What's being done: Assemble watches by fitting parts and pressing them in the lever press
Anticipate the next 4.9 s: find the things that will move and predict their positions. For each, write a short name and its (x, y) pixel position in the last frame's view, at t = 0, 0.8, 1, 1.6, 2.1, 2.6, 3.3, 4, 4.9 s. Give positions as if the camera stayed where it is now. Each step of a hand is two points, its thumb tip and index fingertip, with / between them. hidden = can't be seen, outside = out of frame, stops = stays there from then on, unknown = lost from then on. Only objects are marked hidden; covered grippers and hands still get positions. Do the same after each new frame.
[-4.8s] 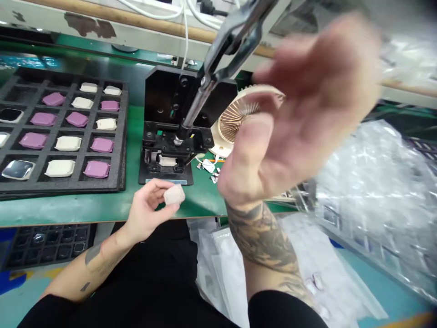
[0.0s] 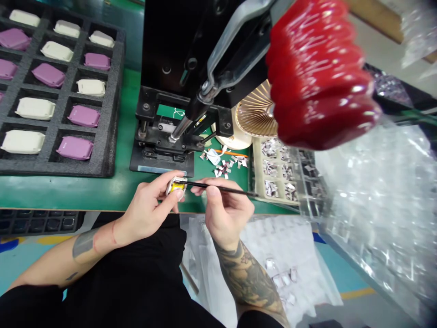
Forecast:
cream watch case: (177, 187) (167, 176) (167, 181) (178, 188) (172, 187) (172, 187) (183, 191) (177, 194) (171, 188)
black tweezers: (215, 187) (320, 195) (288, 99) (241, 183) (237, 191) stops
clear plastic blister tray: (382, 214) (382, 214) (382, 214) (382, 214) (382, 214) (382, 214) (382, 214) (382, 214) (400, 186)
left hand: (182, 191)/(185, 175) (178, 176)/(176, 165) (182, 183)/(177, 171) (192, 195)/(186, 189) (184, 193)/(181, 186) (182, 194)/(181, 186) (186, 195)/(191, 195) (184, 197)/(170, 209) (184, 197)/(175, 178)
right hand: (206, 185)/(203, 182) (291, 183)/(279, 183) (273, 100)/(258, 100) (245, 199)/(235, 186) (276, 170)/(262, 161) (290, 165)/(278, 158) (210, 187)/(209, 184) (178, 206)/(178, 192) (360, 143)/(363, 140)

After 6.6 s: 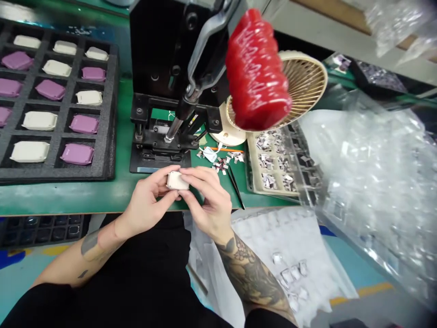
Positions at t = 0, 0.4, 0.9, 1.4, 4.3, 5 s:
cream watch case: (178, 180) (182, 187) (180, 181) (164, 192) hidden hidden
cream watch case: hidden hidden outside outside (167, 185) (175, 186)
black tweezers: (236, 187) (236, 187) hidden hidden hidden (226, 187)
left hand: (181, 192)/(183, 168) (178, 191)/(187, 176) (181, 188)/(183, 168) (168, 201)/(168, 185) (168, 191)/(166, 173) (174, 191)/(173, 171)
right hand: (181, 190)/(178, 178) (190, 189)/(184, 181) (202, 151)/(200, 137) (201, 161)/(192, 140) (235, 187)/(231, 169) (221, 188)/(221, 181)

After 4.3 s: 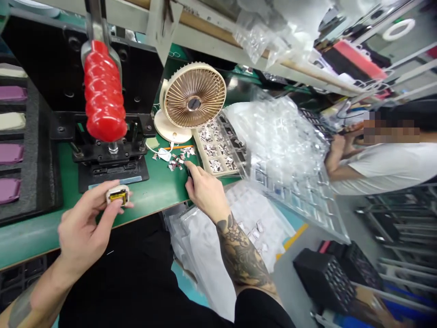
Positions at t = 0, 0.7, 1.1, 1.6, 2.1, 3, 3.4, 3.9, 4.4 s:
cream watch case: (118, 195) (128, 193) (121, 191) (116, 189) (113, 186) (129, 193) stops
black tweezers: hidden (176, 180) (160, 195) (155, 181) (171, 185) (173, 188) (162, 177) stops
left hand: (123, 200)/(119, 183) (132, 198)/(129, 179) (131, 196)/(129, 178) (129, 196)/(127, 176) (115, 187)/(118, 172) (132, 197)/(130, 186) (132, 201)/(130, 188) (133, 200)/(136, 193) (137, 199)/(142, 194)
right hand: (190, 178)/(185, 163) (173, 183)/(170, 176) (145, 196)/(137, 190) (147, 187)/(144, 185) (164, 187)/(162, 184) (169, 180)/(160, 175) (212, 162)/(203, 151) (216, 155)/(208, 149) (144, 195)/(141, 194)

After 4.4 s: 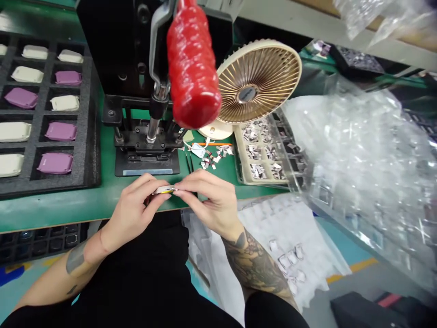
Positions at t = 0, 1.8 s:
cream watch case: (165, 190) (157, 194)
clear plastic blister tray: (369, 173) (363, 158)
left hand: (167, 193)/(172, 188) (159, 199)/(162, 189)
right hand: (176, 191)/(174, 190) (417, 173)/(424, 165)

